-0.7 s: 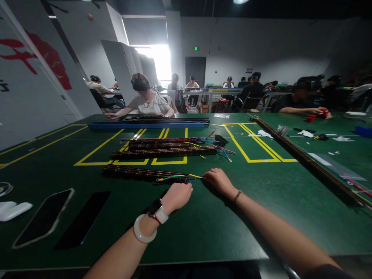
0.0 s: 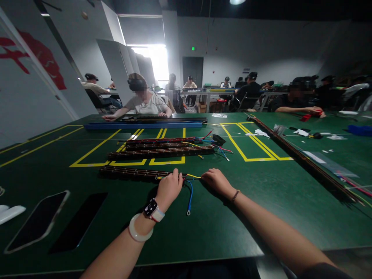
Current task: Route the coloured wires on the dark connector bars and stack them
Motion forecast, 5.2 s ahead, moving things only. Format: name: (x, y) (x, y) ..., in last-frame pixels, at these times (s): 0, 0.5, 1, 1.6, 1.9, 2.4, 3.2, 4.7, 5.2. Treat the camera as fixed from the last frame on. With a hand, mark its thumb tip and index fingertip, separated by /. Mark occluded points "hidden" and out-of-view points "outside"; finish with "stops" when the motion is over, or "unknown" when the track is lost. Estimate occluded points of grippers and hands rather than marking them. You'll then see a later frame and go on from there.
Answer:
left hand: (181, 175)/(179, 177) (198, 190)/(202, 185) (194, 185)/(191, 195) (200, 187)/(199, 188) (199, 183)/(202, 185) (197, 183)/(198, 188) (195, 183)/(196, 188) (196, 182)/(198, 188) (196, 182)/(200, 181)
right hand: (203, 179)/(202, 179) (202, 179)/(202, 179) (199, 185)/(202, 181) (202, 186)/(200, 185) (198, 188)/(197, 188) (197, 192)/(192, 188) (198, 193)/(202, 193) (205, 173)/(209, 175) (198, 193)/(193, 193)

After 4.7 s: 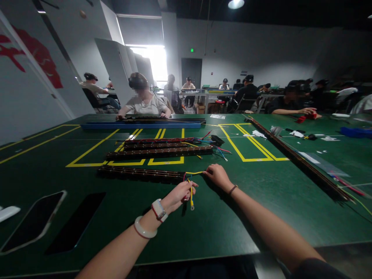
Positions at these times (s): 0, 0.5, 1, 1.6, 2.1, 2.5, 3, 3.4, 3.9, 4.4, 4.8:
left hand: (195, 182)/(197, 187) (195, 182)/(199, 181) (194, 187)/(198, 186) (194, 190)/(197, 190) (193, 185)/(191, 193) (190, 187)/(185, 192) (182, 174)/(179, 176) (179, 172)/(178, 176) (195, 189)/(200, 186) (193, 186)/(190, 194) (197, 186)/(197, 191)
right hand: (204, 173)/(208, 175) (198, 193)/(192, 193) (190, 177)/(188, 175) (169, 177)/(170, 175) (200, 177)/(201, 177) (201, 175)/(202, 176) (201, 176)/(202, 177) (201, 176)/(202, 177) (201, 177)/(202, 178) (198, 186)/(202, 182) (200, 184)/(200, 185)

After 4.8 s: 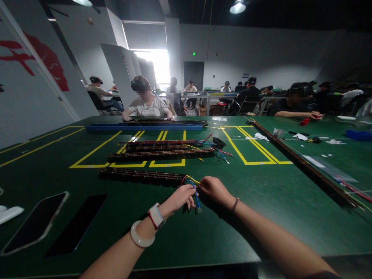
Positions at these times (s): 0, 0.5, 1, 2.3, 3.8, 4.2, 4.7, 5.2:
left hand: (198, 190)/(198, 194) (198, 184)/(198, 189) (198, 184)/(198, 192) (196, 184)/(201, 186) (194, 188)/(191, 196) (192, 192)/(188, 195) (182, 179)/(178, 181) (195, 192)/(199, 186)
right hand: (201, 187)/(201, 188) (196, 194)/(196, 193) (201, 188)/(200, 189) (199, 195)/(192, 194) (197, 177)/(197, 175) (201, 181)/(201, 181) stops

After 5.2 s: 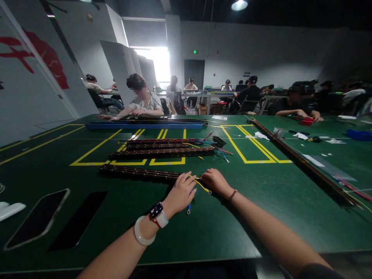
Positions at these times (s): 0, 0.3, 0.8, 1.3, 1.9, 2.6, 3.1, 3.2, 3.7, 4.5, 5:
left hand: (195, 189)/(199, 184) (190, 183)/(190, 185) (196, 187)/(194, 192) (197, 182)/(197, 186) (196, 182)/(193, 189) (194, 185)/(198, 187) (193, 183)/(196, 186) (193, 183)/(196, 185) (192, 184)/(197, 186) (195, 188)/(196, 187) (192, 184)/(190, 193)
right hand: (201, 179)/(201, 180) (200, 179)/(201, 180) (200, 185)/(199, 184) (197, 190)/(196, 189) (194, 189)/(195, 186) (201, 175)/(205, 178) (196, 187)/(193, 184) (196, 189)/(191, 188) (193, 180)/(190, 178) (176, 175)/(175, 169) (198, 179)/(198, 179)

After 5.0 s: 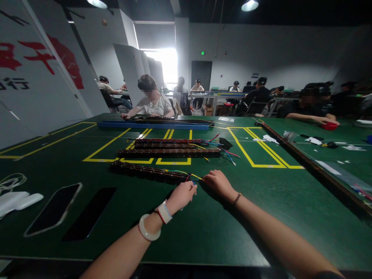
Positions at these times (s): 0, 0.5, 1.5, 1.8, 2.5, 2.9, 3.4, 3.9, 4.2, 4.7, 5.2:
left hand: (197, 185)/(196, 194) (199, 189)/(193, 194) (198, 184)/(205, 181) (201, 189)/(206, 188) (203, 188)/(200, 196) (201, 185)/(202, 189) (197, 182)/(199, 185) (197, 181)/(196, 186) (200, 182)/(198, 188) (199, 183)/(199, 188) (200, 184)/(203, 185)
right hand: (204, 181)/(203, 181) (205, 179)/(205, 180) (204, 180)/(205, 180) (204, 179)/(205, 180) (204, 185)/(204, 186) (200, 193)/(201, 192) (200, 191)/(196, 190) (201, 191)/(201, 188) (201, 189)/(202, 185) (207, 178)/(209, 179) (209, 174)/(208, 174)

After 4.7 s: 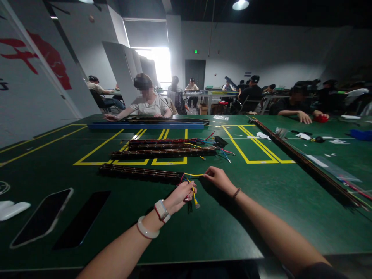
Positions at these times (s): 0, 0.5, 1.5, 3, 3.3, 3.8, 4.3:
left hand: (196, 181)/(196, 187) (196, 183)/(200, 184) (196, 188)/(199, 185) (192, 189)/(189, 193) (191, 189)/(187, 193) (181, 174)/(178, 174) (188, 178)/(190, 172)
right hand: (203, 177)/(206, 177) (205, 173)/(204, 173) (175, 173)/(176, 173) (200, 178)/(200, 179) stops

